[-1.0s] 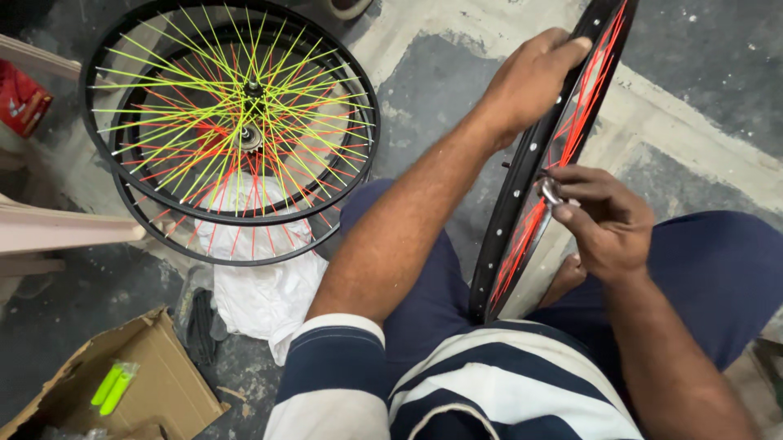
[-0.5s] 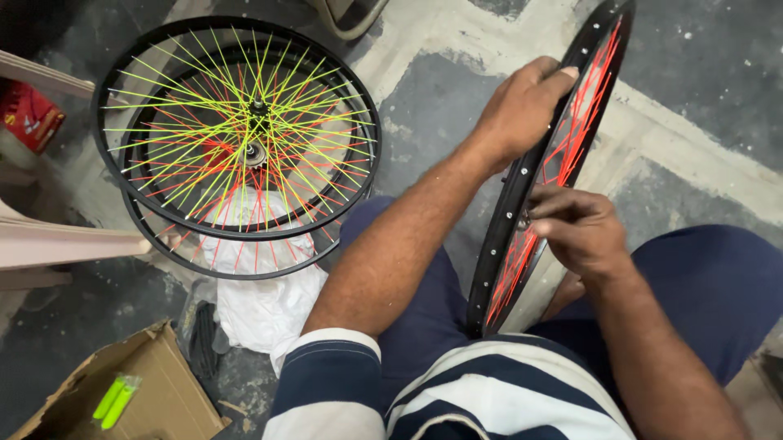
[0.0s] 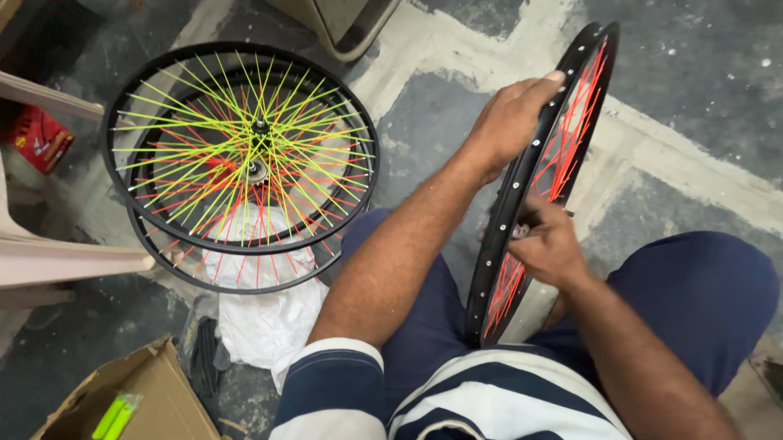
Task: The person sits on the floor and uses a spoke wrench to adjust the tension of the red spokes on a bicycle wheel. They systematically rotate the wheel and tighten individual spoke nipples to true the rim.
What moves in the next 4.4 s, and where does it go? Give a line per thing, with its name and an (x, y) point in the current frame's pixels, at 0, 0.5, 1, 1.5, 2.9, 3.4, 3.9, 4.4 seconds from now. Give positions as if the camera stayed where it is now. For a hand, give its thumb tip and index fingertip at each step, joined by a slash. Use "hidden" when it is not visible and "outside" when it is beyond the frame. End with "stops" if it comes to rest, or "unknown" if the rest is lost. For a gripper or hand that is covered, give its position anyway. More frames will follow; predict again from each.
small metal spoke wrench: (520, 231) (524, 232) (526, 240) (523, 249) (526, 247) (522, 252) (519, 235) (514, 236)
left hand: (555, 75)/(564, 103) (543, 56)/(562, 115) (554, 59)/(559, 122) (549, 63)/(559, 119) (562, 69)/(564, 121) (564, 84)/(563, 70) (550, 89)/(548, 72) (549, 75)/(547, 72)
right hand: (492, 242)/(497, 214) (529, 248)/(525, 222) (507, 255)/(505, 230) (510, 262)/(498, 230) (505, 259)/(497, 236) (516, 260)/(504, 250) (526, 244)/(526, 229) (496, 249)/(491, 216)

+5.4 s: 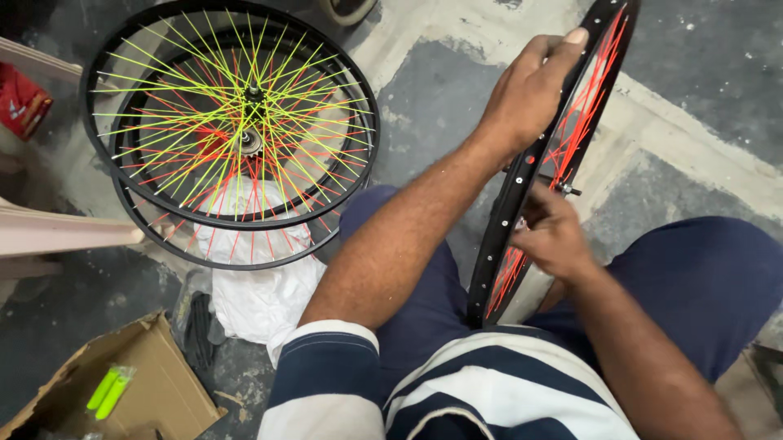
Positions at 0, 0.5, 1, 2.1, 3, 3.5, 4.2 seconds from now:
black bicycle wheel with red spokes: (549, 165) (549, 165) (549, 165) (556, 167) (564, 161) (575, 159) (616, 108)
small metal spoke wrench: (520, 225) (520, 228) (519, 228) (567, 195) hidden hidden hidden
left hand: (576, 35)/(571, 48) (578, 36)/(569, 46) (577, 40)/(571, 49) (582, 68)/(583, 89) (593, 48)/(585, 79) (613, 51)/(602, 84) (688, 45)/outside
right hand: (500, 233)/(503, 209) (509, 248)/(509, 209) (519, 237)/(497, 208) (539, 203)/(546, 183) (536, 197)/(549, 179) (535, 192)/(552, 166) outside

